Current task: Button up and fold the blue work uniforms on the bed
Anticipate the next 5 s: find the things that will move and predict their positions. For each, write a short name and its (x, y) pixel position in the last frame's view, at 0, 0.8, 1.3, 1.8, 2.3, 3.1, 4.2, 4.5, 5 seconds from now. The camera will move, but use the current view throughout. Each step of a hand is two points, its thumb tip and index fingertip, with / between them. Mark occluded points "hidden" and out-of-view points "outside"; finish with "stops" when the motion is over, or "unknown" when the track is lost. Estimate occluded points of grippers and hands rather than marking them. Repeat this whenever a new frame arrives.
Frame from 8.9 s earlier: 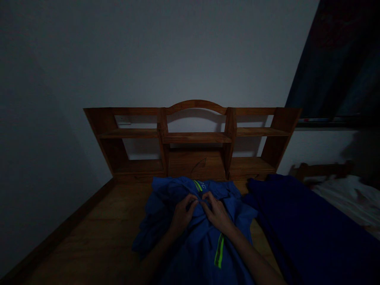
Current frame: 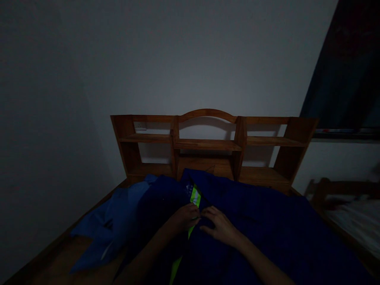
dark blue work jacket: (217, 234) (222, 232) (221, 230) (223, 231) (224, 234) (222, 236) (227, 242) (228, 242) (228, 238)
left hand: (200, 219)/(202, 219) (199, 214)/(203, 212) (198, 215)/(203, 213) (194, 210)/(201, 209) (199, 216)/(203, 214) (201, 219)/(206, 216) (199, 204)/(202, 198) (226, 221)/(230, 217) (230, 224)/(230, 223)
right hand: (204, 226)/(200, 215) (212, 215)/(204, 213) (211, 215)/(204, 213) (212, 215)/(205, 214) (213, 215)/(205, 213) (213, 212)/(210, 213) (236, 225)/(225, 215) (235, 225)/(227, 216) (239, 225)/(233, 217)

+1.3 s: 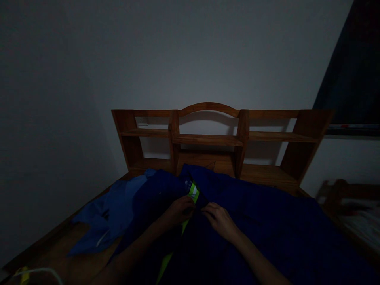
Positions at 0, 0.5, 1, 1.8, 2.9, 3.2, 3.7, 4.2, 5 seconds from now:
dark blue work jacket: (215, 230) (217, 230) (218, 233) (216, 236) (221, 242) (222, 242) (222, 238) (224, 242) (224, 242)
left hand: (192, 212)/(197, 211) (189, 206)/(196, 206) (193, 213)/(198, 212) (195, 216)/(201, 214) (194, 201)/(198, 195) (221, 221)/(226, 217) (225, 224)/(226, 222) (223, 221)/(226, 219) (222, 222)/(227, 222)
right hand: (206, 213)/(199, 210) (206, 213)/(199, 211) (208, 213)/(200, 210) (208, 209)/(206, 211) (231, 226)/(220, 214) (230, 225)/(223, 215) (235, 226)/(230, 216) (233, 223)/(230, 219) (231, 221)/(229, 220)

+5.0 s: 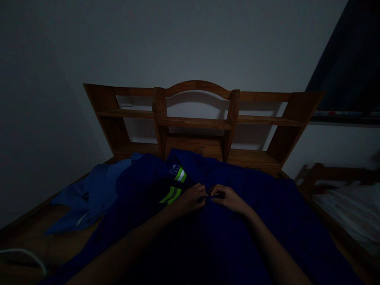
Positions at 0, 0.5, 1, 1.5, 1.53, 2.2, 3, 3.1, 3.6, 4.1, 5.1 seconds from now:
left hand: (205, 200)/(210, 200) (206, 203)/(210, 202) (207, 203)/(216, 202) (207, 203)/(213, 202) (207, 204)/(213, 202) (206, 205)/(213, 205) (206, 205)/(214, 204) (206, 205)/(213, 204) (207, 203)/(210, 202) (206, 206)/(208, 206) (210, 210)/(213, 210)

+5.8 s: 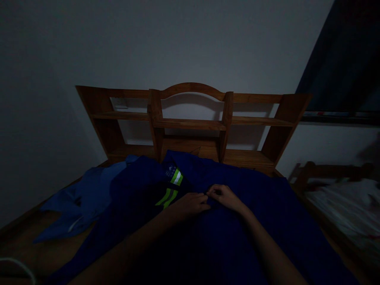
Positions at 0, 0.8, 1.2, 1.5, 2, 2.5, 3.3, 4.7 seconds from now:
dark blue work jacket: (200, 218) (198, 218) (197, 218) (198, 218) (197, 217) (198, 219) (178, 223) (178, 223)
left hand: (205, 210)/(210, 209) (203, 209)/(206, 208) (203, 208)/(206, 207) (201, 207)/(204, 207) (201, 204)/(205, 205) (202, 198)/(205, 200) (205, 203)/(205, 200) (212, 212)/(211, 185)
right hand: (210, 194)/(208, 196) (209, 194)/(208, 196) (209, 194)/(208, 196) (209, 194)/(208, 196) (209, 193)/(208, 196) (209, 194)/(208, 196) (232, 218)/(229, 199) (220, 197)/(216, 184)

